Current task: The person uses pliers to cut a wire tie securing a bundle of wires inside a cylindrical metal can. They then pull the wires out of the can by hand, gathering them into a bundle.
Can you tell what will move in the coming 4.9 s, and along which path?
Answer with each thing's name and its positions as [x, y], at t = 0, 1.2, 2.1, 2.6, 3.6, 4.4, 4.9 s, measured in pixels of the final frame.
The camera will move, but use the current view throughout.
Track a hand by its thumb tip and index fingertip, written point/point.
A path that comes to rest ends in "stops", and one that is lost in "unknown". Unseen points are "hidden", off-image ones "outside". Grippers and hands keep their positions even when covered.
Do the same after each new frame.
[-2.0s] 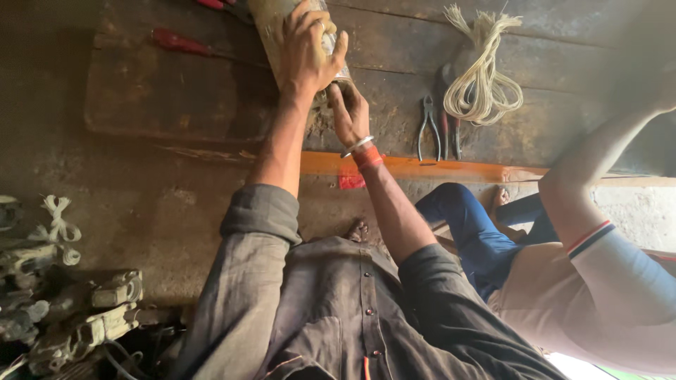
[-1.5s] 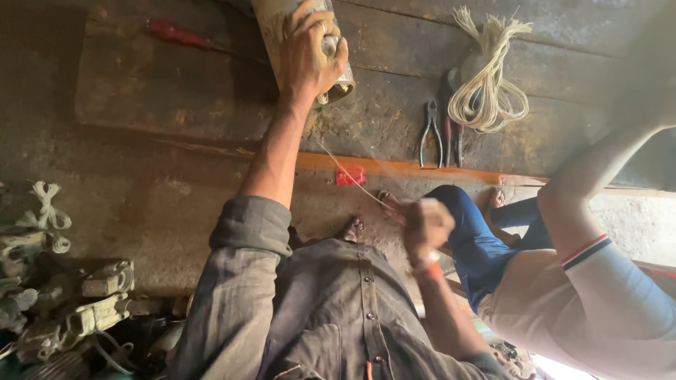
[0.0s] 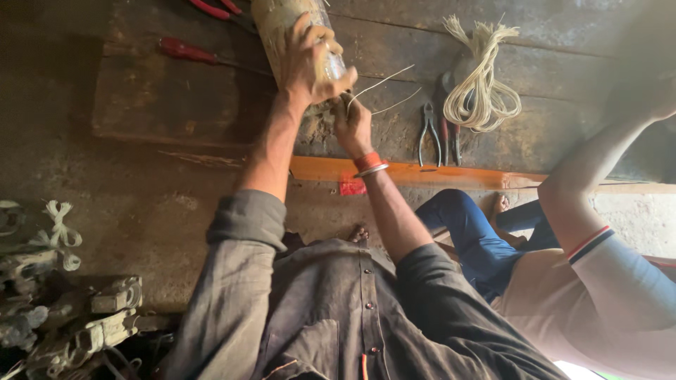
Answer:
worn cylindrical metal can: [296, 37] [305, 33] [290, 47] [299, 58] [296, 46] stops
bundle of cream wires: [367, 92] [372, 91] [363, 188] [508, 144] [371, 92] [376, 93] [361, 95]
left hand: [346, 77]/[335, 57] [328, 100]/[345, 62] [319, 99]/[325, 71] [331, 79]/[332, 63] [341, 76]/[336, 67] [322, 99]/[337, 69] [322, 95]/[335, 69]
right hand: [338, 102]/[336, 101] [331, 115]/[337, 96] [379, 201]/[370, 198] [454, 150]/[458, 143] [327, 103]/[329, 95] [327, 103]/[333, 94] [343, 110]/[342, 127]

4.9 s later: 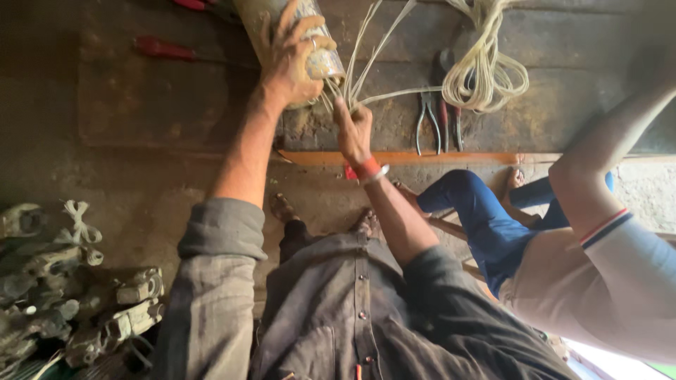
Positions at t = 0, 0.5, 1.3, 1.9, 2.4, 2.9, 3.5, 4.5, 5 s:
worn cylindrical metal can: [287, 30] [294, 43] [287, 23] [285, 28] [298, 40] [298, 50] [288, 36] [283, 44] [283, 34]
bundle of cream wires: [357, 82] [474, 202] [383, 89] [374, 85] [370, 77] [367, 71] [349, 82] [351, 112] [356, 111]
left hand: [315, 84]/[328, 55] [319, 88]/[332, 57] [337, 69]/[337, 48] [349, 71]/[333, 51] [346, 69]/[324, 47] [347, 68]/[321, 40] [335, 64]/[319, 44] [328, 59]/[321, 47] [324, 65]/[314, 50]
right hand: [338, 100]/[338, 118] [505, 244]/[485, 247] [337, 87]/[332, 91] [317, 79]/[314, 77] [316, 95]/[319, 110] [327, 93]/[325, 111] [325, 108]/[327, 128] [333, 131]/[339, 153] [338, 142]/[338, 164]

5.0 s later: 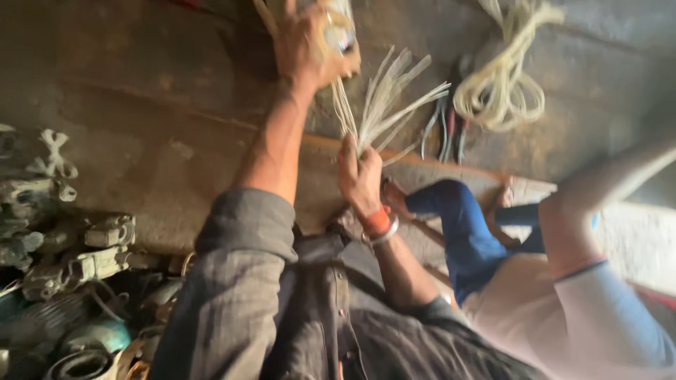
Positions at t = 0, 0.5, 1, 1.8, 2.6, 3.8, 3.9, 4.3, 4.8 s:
worn cylindrical metal can: [312, 13] [317, 32] [352, 36] [352, 50] stops
bundle of cream wires: [375, 114] [373, 167] [451, 262] [413, 263] [403, 242] [373, 259] [376, 288] [370, 283] [389, 286]
left hand: [351, 56]/[343, 38] [352, 50]/[343, 36] [369, 90]/[365, 67] [369, 272]/[354, 300] [397, 223]/[385, 229] [377, 315]/[395, 311] [390, 286]/[374, 283] [362, 266]/[360, 260] [380, 252]/[366, 259]
right hand: [349, 143]/[345, 165] [370, 205]/[359, 213] [416, 304]/[413, 303] [422, 326]/[406, 320] [384, 303]/[376, 279] [388, 298]/[372, 298] [397, 317]/[380, 318] [401, 313]/[392, 313] [418, 333]/[398, 343]

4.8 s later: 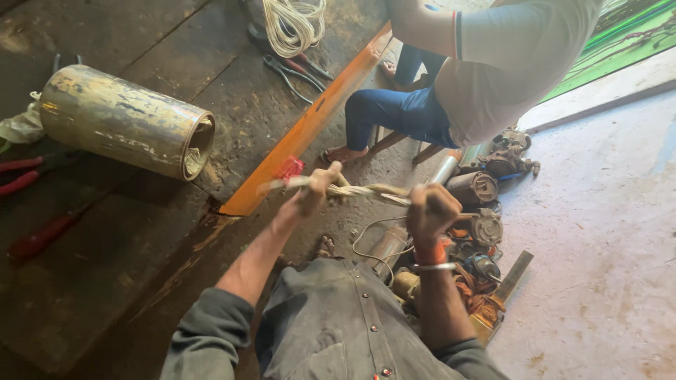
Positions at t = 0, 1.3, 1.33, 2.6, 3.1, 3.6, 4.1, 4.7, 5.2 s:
worn cylindrical metal can: [127, 121] [127, 121] [127, 121] [128, 131] [126, 129] [123, 134] [114, 135] [120, 134] [120, 126]
bundle of cream wires: [361, 191] [367, 79] [367, 64] [204, 12] stops
left hand: [343, 182]/[344, 197] [279, 155]/[263, 140] [261, 151]/[246, 142] [211, 139]/[160, 170] [220, 127]/[152, 181] [215, 132]/[163, 165] [202, 129]/[146, 164] [192, 120]/[135, 180] [183, 132]/[139, 168]
right hand: [416, 188]/[417, 208] [469, 61]/[456, 88] [465, 53]/[452, 80] [320, 148]/[319, 145] [332, 160]/[330, 158] [308, 161]/[307, 160] [316, 158]/[314, 156] [314, 160]/[313, 158] [302, 153]/[300, 151]

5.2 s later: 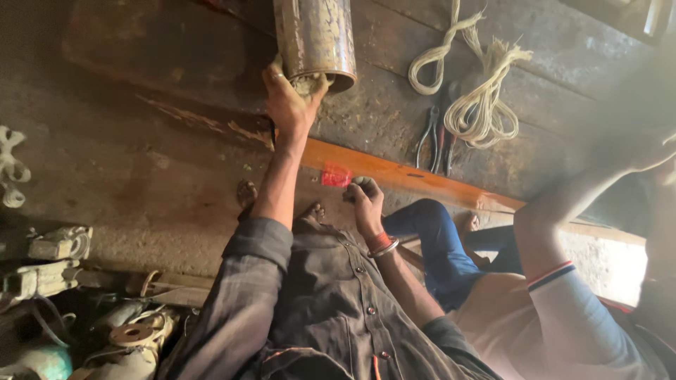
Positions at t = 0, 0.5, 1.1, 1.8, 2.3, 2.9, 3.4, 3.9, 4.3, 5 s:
worn cylindrical metal can: [314, 26] outside [309, 15] outside [305, 4] [320, 1] [314, 13] outside [340, 20] [310, 32]
left hand: [326, 77]/[280, 55] [355, 41]/[339, 5] [357, 83]/[354, 40] [355, 76]/[347, 17] [355, 70]/[352, 11] [344, 72]/[351, 34] [354, 65]/[355, 26] [346, 79]/[353, 43] [348, 85]/[358, 53] [335, 72]/[334, 58]
right hand: [352, 183]/[353, 180] [311, 72]/[324, 47] [309, 74]/[334, 53] [301, 52]/[320, 31] [301, 55]/[318, 37] [309, 60]/[305, 54] [314, 57]/[306, 55] [319, 72]/[312, 84] [317, 79]/[309, 83] [320, 109]/[322, 100]

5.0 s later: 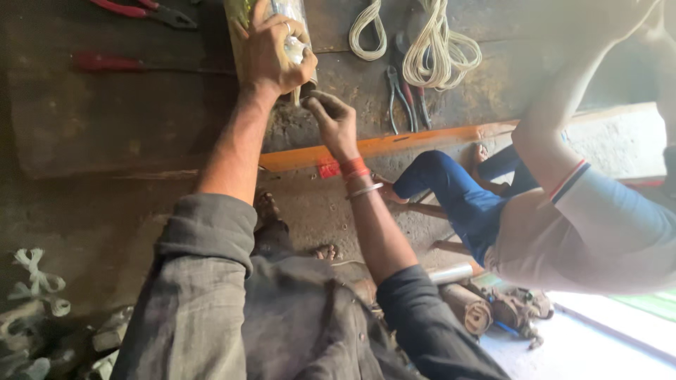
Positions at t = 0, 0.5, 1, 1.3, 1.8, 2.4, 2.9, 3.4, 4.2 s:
worn cylindrical metal can: [269, 32] [270, 8] [278, 19] [269, 19] [274, 28] [281, 25] [278, 16] [287, 5] outside
few thin cream wire strands: hidden hidden hidden hidden [314, 137] [360, 66] [346, 61] [340, 37] [419, 105]
left hand: [309, 57]/[302, 45] [306, 91]/[301, 40] [299, 87]/[299, 41] [297, 81]/[289, 42] [298, 81]/[289, 37] [296, 83]/[294, 39] [310, 73]/[293, 37] [313, 59]/[303, 27] [318, 62]/[317, 18]
right hand: [310, 100]/[308, 91] [352, 96]/[349, 90] [308, 83]/[306, 82] [317, 77]/[312, 86] [331, 164]/[331, 180] [330, 73]/[326, 74] [326, 78]/[319, 82] [325, 71]/[318, 80] [393, 93]/[381, 104]

